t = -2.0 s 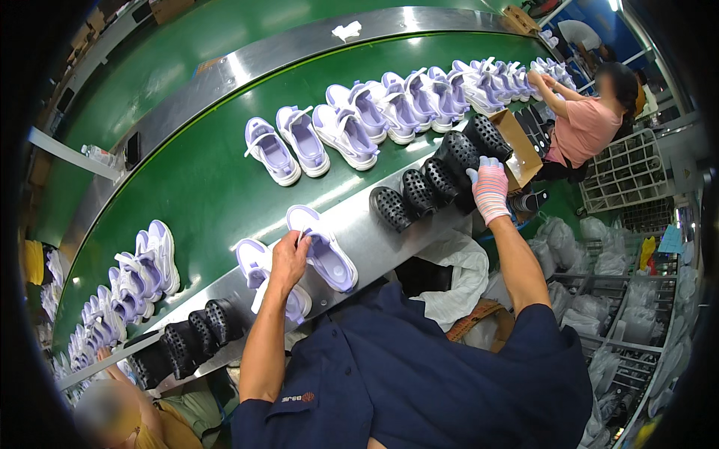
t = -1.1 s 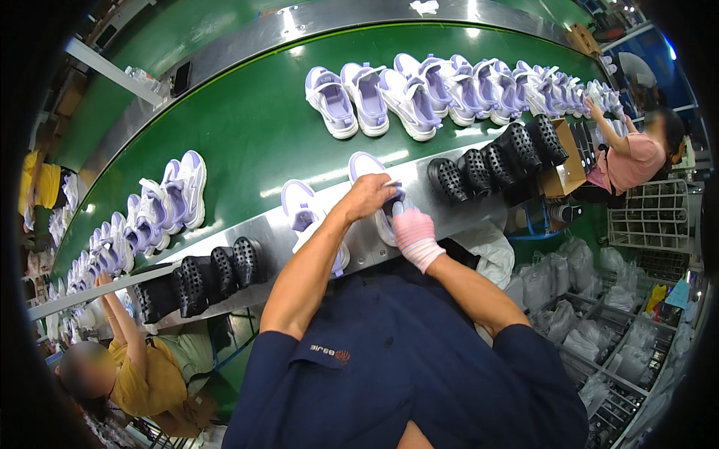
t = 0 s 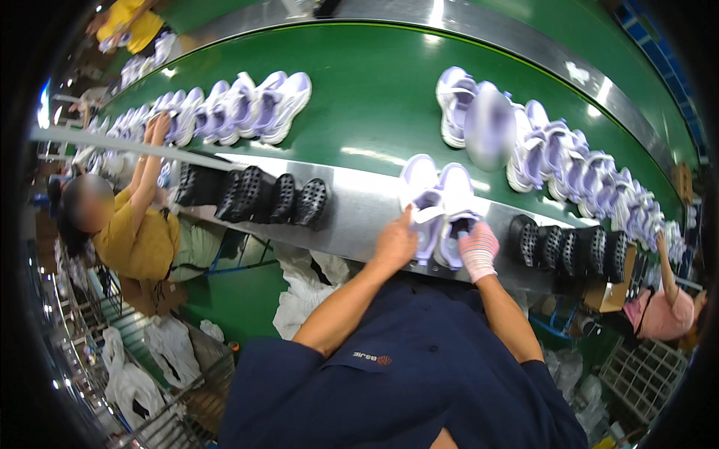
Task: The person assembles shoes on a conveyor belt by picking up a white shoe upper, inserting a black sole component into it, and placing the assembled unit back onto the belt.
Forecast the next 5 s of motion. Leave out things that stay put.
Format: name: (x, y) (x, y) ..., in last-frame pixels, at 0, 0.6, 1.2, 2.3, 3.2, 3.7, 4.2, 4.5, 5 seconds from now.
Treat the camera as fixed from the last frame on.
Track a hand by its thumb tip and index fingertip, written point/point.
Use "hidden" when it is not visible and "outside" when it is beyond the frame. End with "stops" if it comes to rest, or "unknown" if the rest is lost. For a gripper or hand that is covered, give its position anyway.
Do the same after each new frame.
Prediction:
white and lavender sneaker: (421, 208) (270, 220) (270, 220) (437, 206) (431, 207) (434, 211) (443, 211) (443, 213) (437, 229)
white and lavender sneaker: (455, 213) (464, 206) (485, 218) stops
black perforated shoe insert: hidden (233, 196) (378, 202) (435, 220) (431, 214) hidden hidden hidden hidden
left hand: (411, 233)/(402, 212) (234, 213)/(215, 207) (361, 251)/(348, 223) (434, 209)/(429, 203) (418, 223)/(415, 197) (412, 221)/(410, 204) (431, 228)/(441, 216) (431, 241)/(437, 233) (413, 249)/(405, 227)
right hand: (462, 233)/(473, 231) (434, 238)/(435, 230) (374, 230)/(377, 218) (436, 241)/(439, 237) (437, 232)/(446, 231) (424, 230)/(417, 218) (453, 217)/(451, 210) (465, 208)/(462, 201) (457, 222)/(451, 214)

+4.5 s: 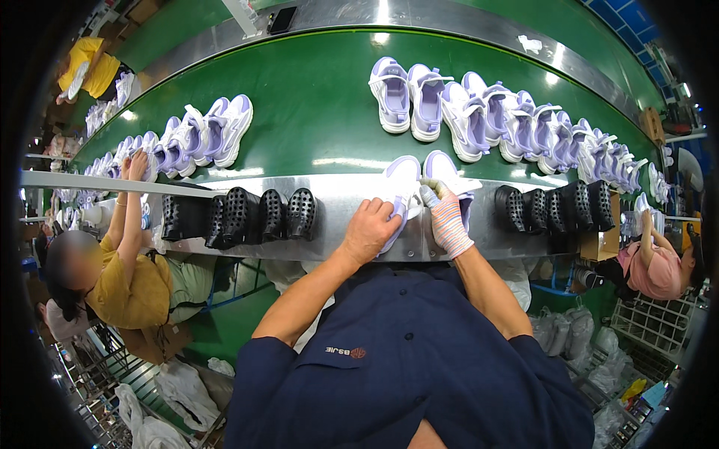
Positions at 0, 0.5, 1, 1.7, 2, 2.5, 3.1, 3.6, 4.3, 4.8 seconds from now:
white and lavender sneaker: (398, 198) (397, 214) (387, 229) (393, 252) (390, 229) (375, 198) stops
white and lavender sneaker: (447, 191) (447, 191) (447, 191) (447, 191) (459, 199) (446, 204) (445, 201) (432, 204) (438, 207) (442, 206)
left hand: (394, 228)/(397, 219) (380, 240)/(369, 221) (348, 238)/(366, 202) (354, 244)/(382, 211) (351, 248)/(347, 225) (426, 219)/(420, 213) (454, 230)/(441, 228) (438, 232)/(430, 237) stops
right hand: (420, 189)/(417, 183) (412, 203)/(406, 197) (407, 242)/(404, 235) (393, 251)/(400, 247) (465, 223)/(468, 217) (448, 221)/(455, 208) (438, 234)/(444, 235) (434, 242)/(436, 242) (448, 200)/(446, 208) (445, 202)/(444, 209)

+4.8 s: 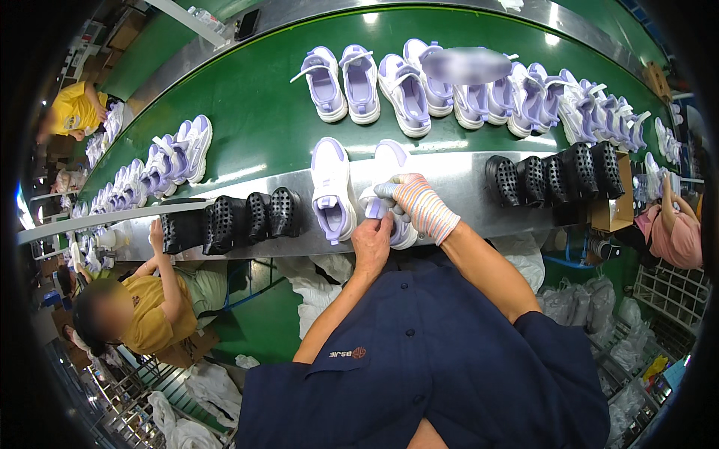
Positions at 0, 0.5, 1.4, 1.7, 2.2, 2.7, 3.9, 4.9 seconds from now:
white and lavender sneaker: (333, 190) (333, 190) (333, 190) (333, 190) (345, 194) (268, 130) (223, 136) (223, 136)
white and lavender sneaker: (390, 191) (392, 191) (408, 185) (405, 186) (383, 181) (318, 123) (253, 123) (253, 123)
white and lavender sneaker: (325, 84) (325, 84) (325, 84) (325, 84) (325, 84) (325, 84) (364, 176) (386, 191)
white and lavender sneaker: (361, 84) (361, 84) (361, 84) (361, 84) (361, 84) (361, 84) (407, 170) (433, 187)
left hand: (389, 214)/(387, 226) (382, 214)/(386, 228) (404, 214)/(397, 204) (404, 217)/(397, 209) (399, 240)/(396, 215) (311, 175)/(301, 165) (412, 231)/(401, 216) (416, 180)/(410, 180)
right hand: (379, 189)/(382, 196) (403, 207)/(402, 210) (417, 220)/(428, 210) (419, 218)/(428, 213) (407, 206)/(411, 199) (482, 124)/(494, 123) (472, 161)/(475, 154) (546, 220)/(551, 219)

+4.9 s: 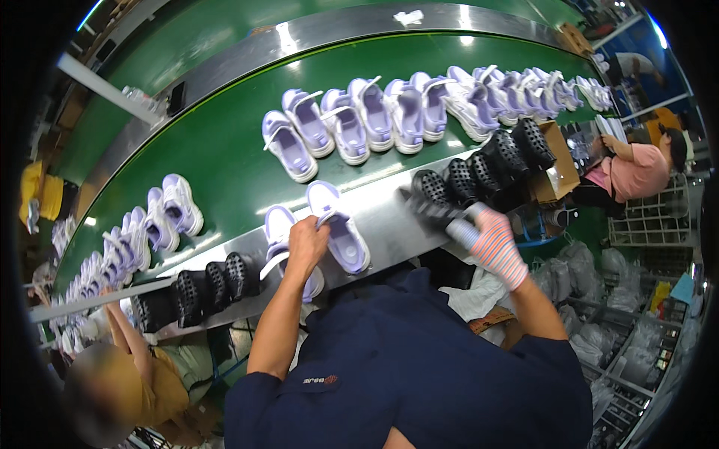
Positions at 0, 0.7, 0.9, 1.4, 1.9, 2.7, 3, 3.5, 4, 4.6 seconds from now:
white and lavender sneaker: (285, 247) (285, 247) (285, 247) (290, 248) (328, 222) (328, 222) (328, 222) (343, 215) (336, 230) (336, 223)
white and lavender sneaker: (338, 228) (350, 216) (357, 214) (362, 213) (388, 204) stops
black perforated shoe insert: (433, 211) (366, 225) (368, 223) (371, 220) hidden hidden hidden hidden hidden hidden
black perforated shoe insert: hidden hidden hidden hidden (212, 285) (216, 270) (302, 279) (365, 260) (351, 237) (351, 235)
left hand: (323, 225)/(319, 227) (348, 224)/(344, 209) (365, 238)/(335, 207) (306, 281)/(287, 279) (234, 295)/(227, 294) (239, 302)/(211, 298) (298, 251)/(288, 229) (342, 240)/(324, 231) (342, 223)/(342, 222) (354, 250)/(318, 220)
right hand: (452, 225)/(463, 221) (376, 241)/(382, 226) (375, 236)/(386, 222) (377, 223)/(382, 216) (402, 231)/(414, 229) (294, 272)/(300, 255) (315, 288)/(308, 283) (379, 279)/(405, 268) (365, 250)/(367, 249) (357, 236)/(366, 226)

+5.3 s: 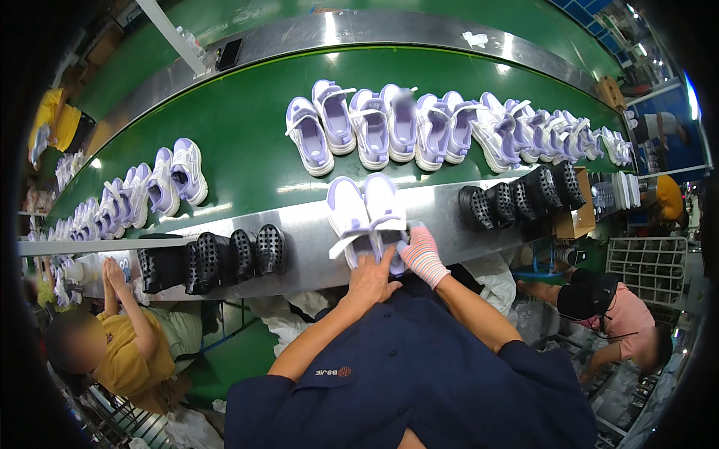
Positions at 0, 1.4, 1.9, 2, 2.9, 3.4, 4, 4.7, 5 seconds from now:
white and lavender sneaker: (352, 221) (215, 170) stops
white and lavender sneaker: (386, 219) (244, 159) stops
white and lavender sneaker: (309, 136) (304, 132) (345, 224) (348, 225) (366, 230) (366, 230) (366, 230) (405, 217) (414, 213)
white and lavender sneaker: (334, 117) (331, 113) (390, 214) (392, 214) (403, 212) (416, 205) (420, 206) (436, 206) (454, 204)
black perforated shoe insert: hidden hidden hidden hidden (499, 206) (426, 219) (423, 214) (442, 213) hidden
left hand: (396, 280)/(392, 255) (349, 146)/(334, 145) (392, 270)/(379, 258) (386, 260)/(374, 240) (394, 207)/(391, 201) (416, 210)/(418, 203) (423, 222)/(401, 198) (403, 240)/(392, 221) (264, 274)/(261, 272)
right hand: (399, 241)/(406, 231) (385, 151)/(391, 142) (414, 228)/(418, 221) (443, 226)/(444, 219) (507, 224)/(510, 225) (426, 230)/(431, 228) (430, 220)/(439, 212) (442, 221)/(450, 216) (475, 225)/(476, 221)

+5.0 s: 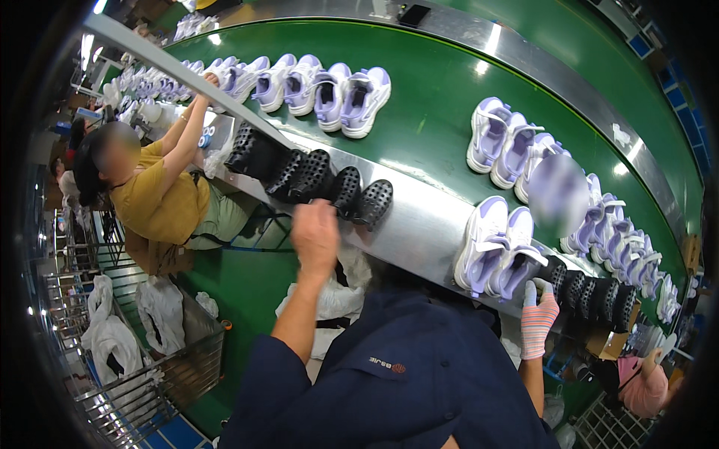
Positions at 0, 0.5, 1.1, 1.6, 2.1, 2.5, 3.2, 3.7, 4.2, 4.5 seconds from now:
white and lavender sneaker: (481, 244) (481, 244) (481, 244) (491, 235) (469, 233) (465, 249) (470, 242) (473, 246) stops
black perforated shoe insert: (311, 176) (276, 180) (465, 273) (502, 278) (479, 252) (472, 260) (469, 255) hidden hidden hidden
left hand: (329, 209)/(327, 205) (281, 216)/(259, 206) (473, 242)/(474, 235) (494, 249)/(504, 228) (485, 246)/(485, 239) (469, 257)/(487, 219) (455, 248)/(468, 228) (462, 249)/(467, 227) (461, 259)/(476, 239) (474, 266)/(489, 258)
right hand: (531, 284)/(533, 281) (458, 266)/(467, 257) (460, 299)/(483, 286) (499, 302)/(505, 304) (471, 276)/(471, 273) (478, 279)/(498, 268) (475, 257)/(489, 237) (476, 258)/(468, 239) (486, 265)/(493, 253) (498, 261)/(499, 252)

